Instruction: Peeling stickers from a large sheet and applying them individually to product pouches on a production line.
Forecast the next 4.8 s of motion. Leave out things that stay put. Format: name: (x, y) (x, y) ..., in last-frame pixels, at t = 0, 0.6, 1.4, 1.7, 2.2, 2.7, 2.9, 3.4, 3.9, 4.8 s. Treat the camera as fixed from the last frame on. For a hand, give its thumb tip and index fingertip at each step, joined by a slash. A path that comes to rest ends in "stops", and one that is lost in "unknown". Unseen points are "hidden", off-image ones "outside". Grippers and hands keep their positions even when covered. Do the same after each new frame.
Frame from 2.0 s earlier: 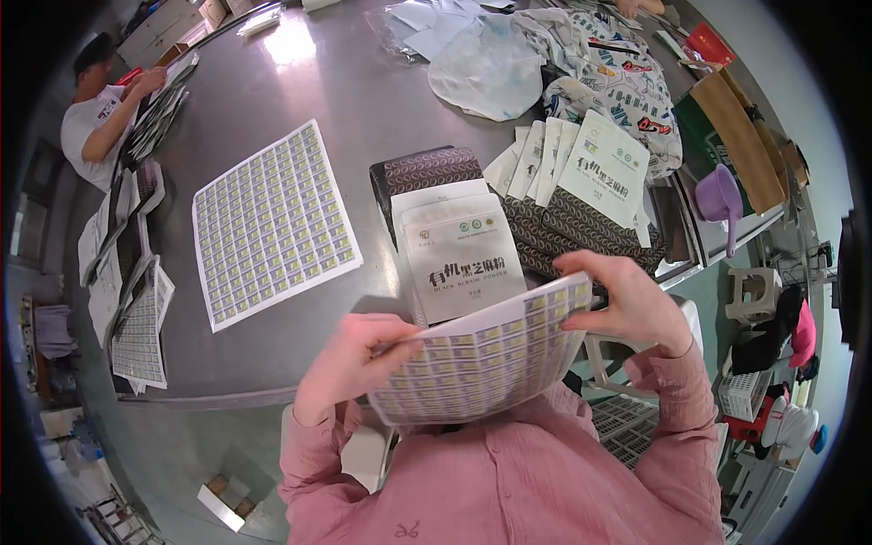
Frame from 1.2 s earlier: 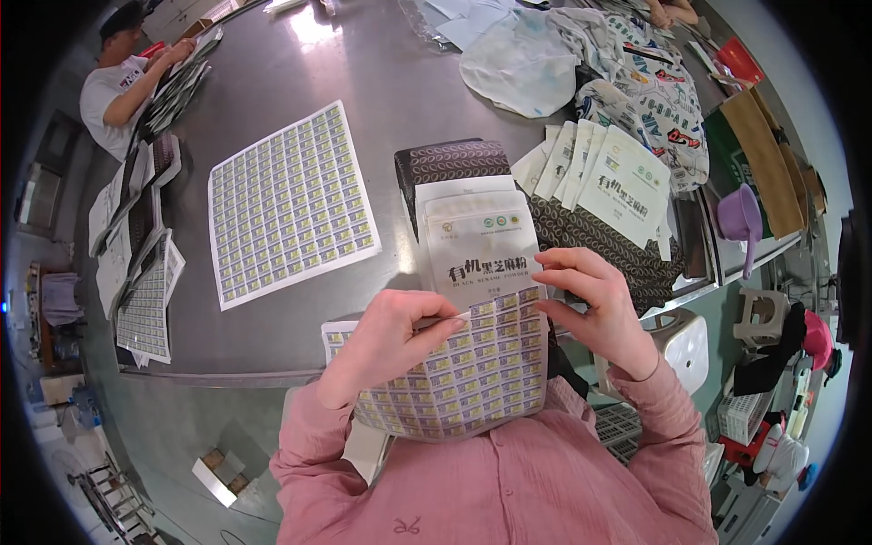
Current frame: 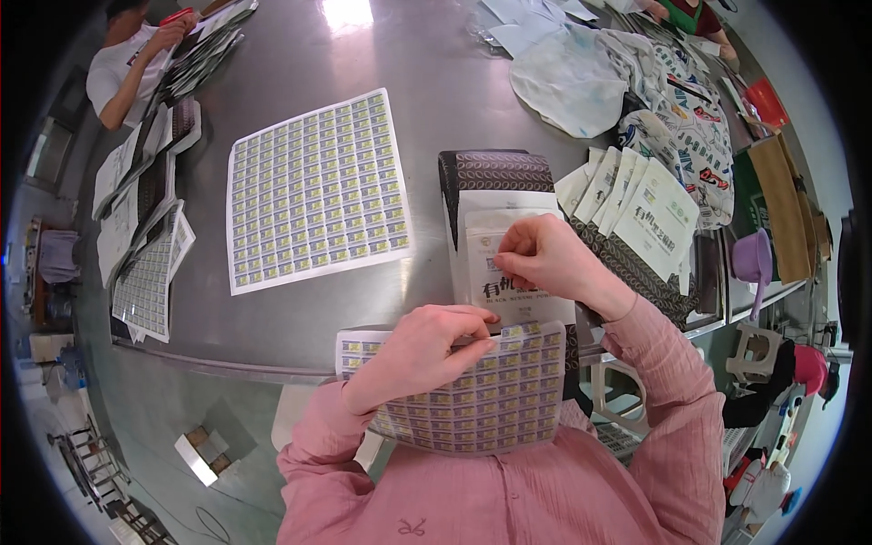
white and brown product pouch: (519, 286) (519, 285) (632, 252) (651, 258) (651, 258) (651, 258) (651, 258) (651, 258) hidden hidden
white and brown product pouch: hidden hidden (521, 286) (521, 286) (521, 286) (521, 286) (522, 287) (525, 284) (656, 259) (656, 259)
left hand: (486, 344)/(477, 344) (485, 346)/(473, 347) (481, 346)/(479, 342) (483, 343)/(482, 340) (486, 343)/(481, 341) (488, 343)/(481, 341) (486, 343)/(480, 342) (484, 351)/(481, 347) (496, 345)/(495, 338) (494, 344)/(491, 337)
right hand: (500, 258)/(505, 264) (504, 262)/(530, 235) (656, 265)/(677, 242) (545, 332)/(547, 312) (500, 257)/(506, 263) (489, 267)/(502, 265) (522, 273)/(555, 235) (564, 291)/(583, 283) (539, 338)/(540, 317) (498, 264)/(502, 270)

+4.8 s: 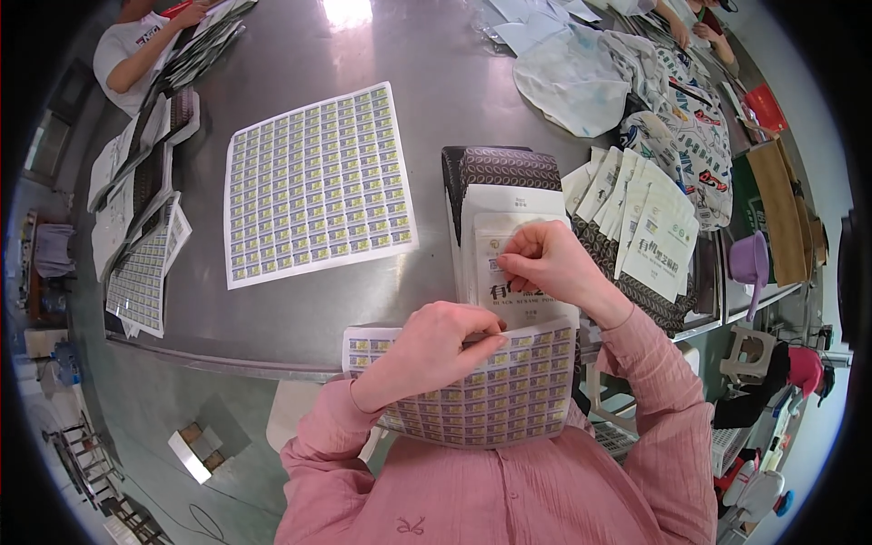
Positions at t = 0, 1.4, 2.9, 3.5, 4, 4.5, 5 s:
sheet of small stickers: (473, 387) (486, 400) (532, 387) (508, 389) (497, 387) (498, 398) (497, 399)
white and brown product pouch: (526, 289) (670, 260) (678, 271) stops
left hand: (497, 340)/(493, 334) (491, 362)/(488, 353) (479, 357)/(476, 343) (519, 357)/(510, 350) (500, 354)/(496, 343) (512, 361)/(504, 353) (514, 360)/(506, 352)
right hand: (501, 260)/(504, 267) (586, 234)/(595, 200) (594, 365)/(603, 347) (580, 362)/(584, 346) (595, 318)/(598, 312) (507, 260)/(511, 266) (498, 265)/(520, 246)

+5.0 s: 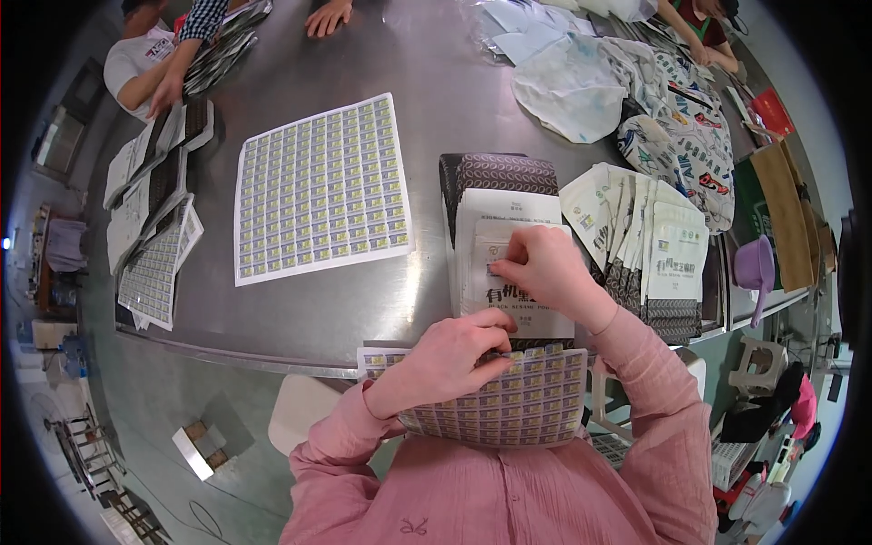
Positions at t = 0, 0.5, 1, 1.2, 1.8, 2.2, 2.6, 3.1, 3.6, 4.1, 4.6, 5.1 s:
sheet of small stickers: (488, 401) (490, 403) (489, 391) (490, 391) (481, 395) (482, 394) (482, 391) (489, 388) (485, 391) (488, 388) (477, 399) (483, 372)
black smartphone: (713, 281) (713, 281) (713, 281) (713, 281) (713, 281) (713, 281) (713, 281) (713, 281) (701, 266) (732, 205) (444, 58) (453, 67)
white and brown product pouch: (522, 290) (523, 289) (663, 271) (663, 271) (663, 271) (663, 271) (663, 271) hidden hidden hidden hidden hidden
white and brown product pouch: hidden hidden (522, 292) (522, 292) (522, 292) (522, 292) (522, 292) (663, 265) stops
left hand: (504, 362)/(498, 354) (503, 366)/(495, 359) (498, 360)/(491, 353) (496, 358)/(490, 351) (494, 359)/(488, 350) (494, 359)/(488, 351) (492, 360)/(484, 352) (472, 356)/(466, 351) (469, 352)/(461, 345) (490, 354)/(483, 346) (480, 371)/(486, 358) (478, 338)/(481, 329)
right hand: (492, 270)/(514, 251) (553, 291)/(578, 272) (621, 300)/(636, 268) (560, 343)/(563, 334) (503, 272)/(507, 277) (499, 271)/(504, 274) (493, 269)/(501, 274) (649, 259)/(688, 238) (678, 285)/(704, 287) (723, 230)/(737, 224) (448, 86)/(476, 60) (544, 327)/(544, 303)

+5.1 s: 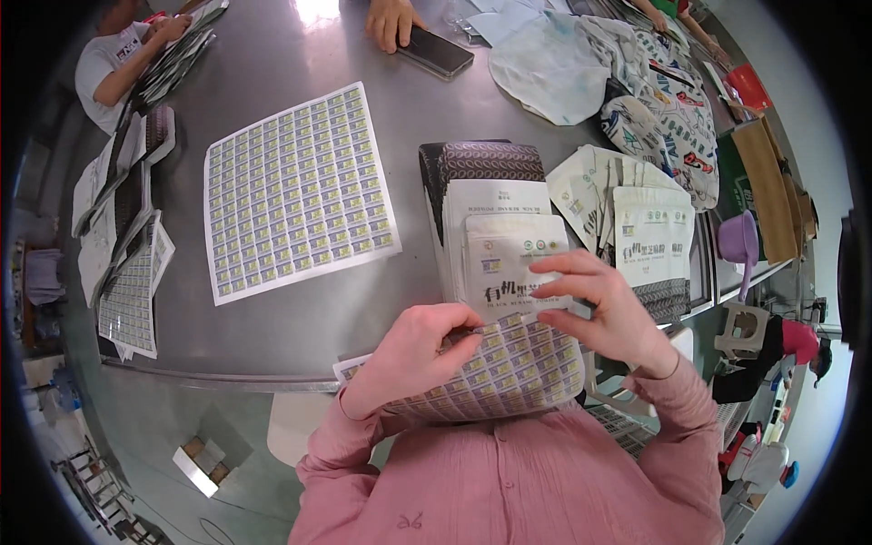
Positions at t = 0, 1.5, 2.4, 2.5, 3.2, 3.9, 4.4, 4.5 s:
sheet of small stickers: (484, 373) (479, 400) (485, 399) (486, 397) (485, 397) (489, 397) (488, 386) (487, 388)
white and brown product pouch: (519, 281) (519, 290) (634, 268) (634, 268) (634, 268) (634, 268) hidden hidden
white and brown product pouch: hidden hidden (520, 298) (520, 298) (520, 298) (550, 281) (655, 257) (655, 257)
left hand: (477, 340)/(477, 329) (479, 378)/(475, 372) (498, 370)/(490, 362) (499, 369)/(490, 363) (499, 371)/(490, 365) (494, 374)/(487, 369) (495, 357)/(491, 348) (496, 360)/(495, 350)
right hand: (544, 324)/(542, 300) (555, 296)/(602, 254) (534, 271)/(534, 272) (508, 267)/(510, 271) (488, 273)/(499, 274) (587, 283)/(601, 291) (532, 352)/(535, 328) (519, 354)/(522, 337)

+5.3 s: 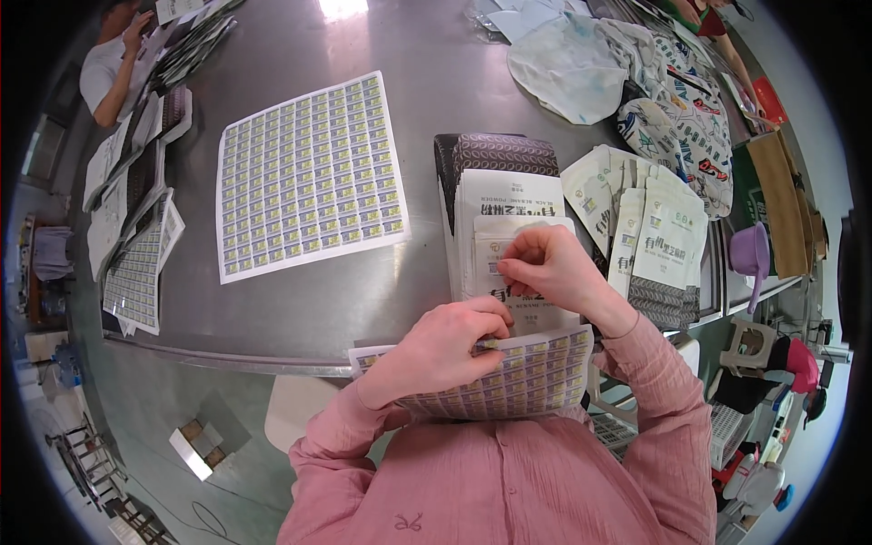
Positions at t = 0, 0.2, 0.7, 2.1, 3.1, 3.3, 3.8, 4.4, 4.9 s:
sheet of small stickers: (488, 380) (490, 381) (493, 385) (493, 377) (504, 377) (508, 378) stops
white and brown product pouch: (525, 289) (525, 289) (530, 293) (671, 245) (671, 245) (671, 245) hidden hidden hidden
white and brown product pouch: hidden hidden hidden (531, 293) (529, 294) (540, 290) (681, 256) stops
left hand: (496, 355)/(497, 341) (497, 356)/(498, 341) (482, 370)/(496, 358) (490, 349)/(506, 333) (496, 354)/(507, 340) (492, 354)/(506, 337) (505, 337)/(522, 301) (481, 336)/(505, 299) (490, 335)/(500, 317)
right hand: (504, 265)/(506, 271) (497, 269)/(513, 255) (554, 297)/(588, 270) (510, 273)/(513, 276) (560, 298)/(588, 285) (590, 294)/(607, 289) (573, 341)/(577, 317) (532, 337)/(535, 319) (524, 280)/(526, 282)

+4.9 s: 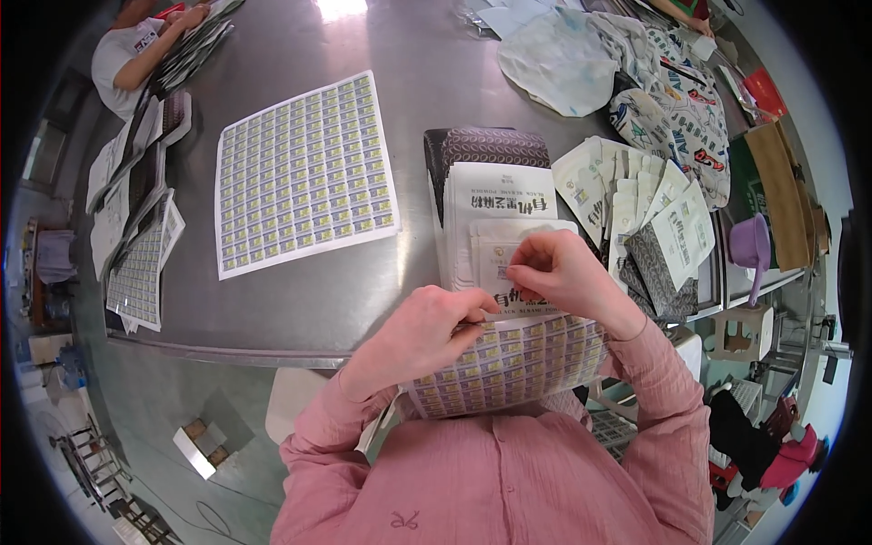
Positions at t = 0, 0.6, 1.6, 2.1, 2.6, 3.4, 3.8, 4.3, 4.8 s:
sheet of small stickers: (501, 365) (504, 363) (517, 361) (518, 371) (515, 368) (517, 369) (513, 378) (375, 276) (344, 273)
white and brown product pouch: (529, 283) (529, 283) (613, 256) (667, 234) (667, 234) (667, 234) (667, 234) hidden hidden
white and brown product pouch: hidden hidden (534, 287) (534, 287) (534, 287) (537, 288) (549, 300) (653, 247) (652, 238)
left hand: (480, 327)/(489, 309) (479, 329)/(488, 313) (465, 341)/(479, 312) (490, 331)/(511, 299) (479, 332)/(498, 318) (481, 329)/(496, 317) (476, 343)/(493, 331) (268, 279)/(277, 254) (583, 295)/(550, 251)
right hand: (514, 271)/(517, 273) (507, 274)/(512, 275) (659, 258)/(684, 225) (526, 335)/(529, 320) (520, 274)/(524, 277) (536, 278)/(568, 240) (553, 287)/(602, 237) (686, 221)/(691, 200) (687, 243)/(700, 246)

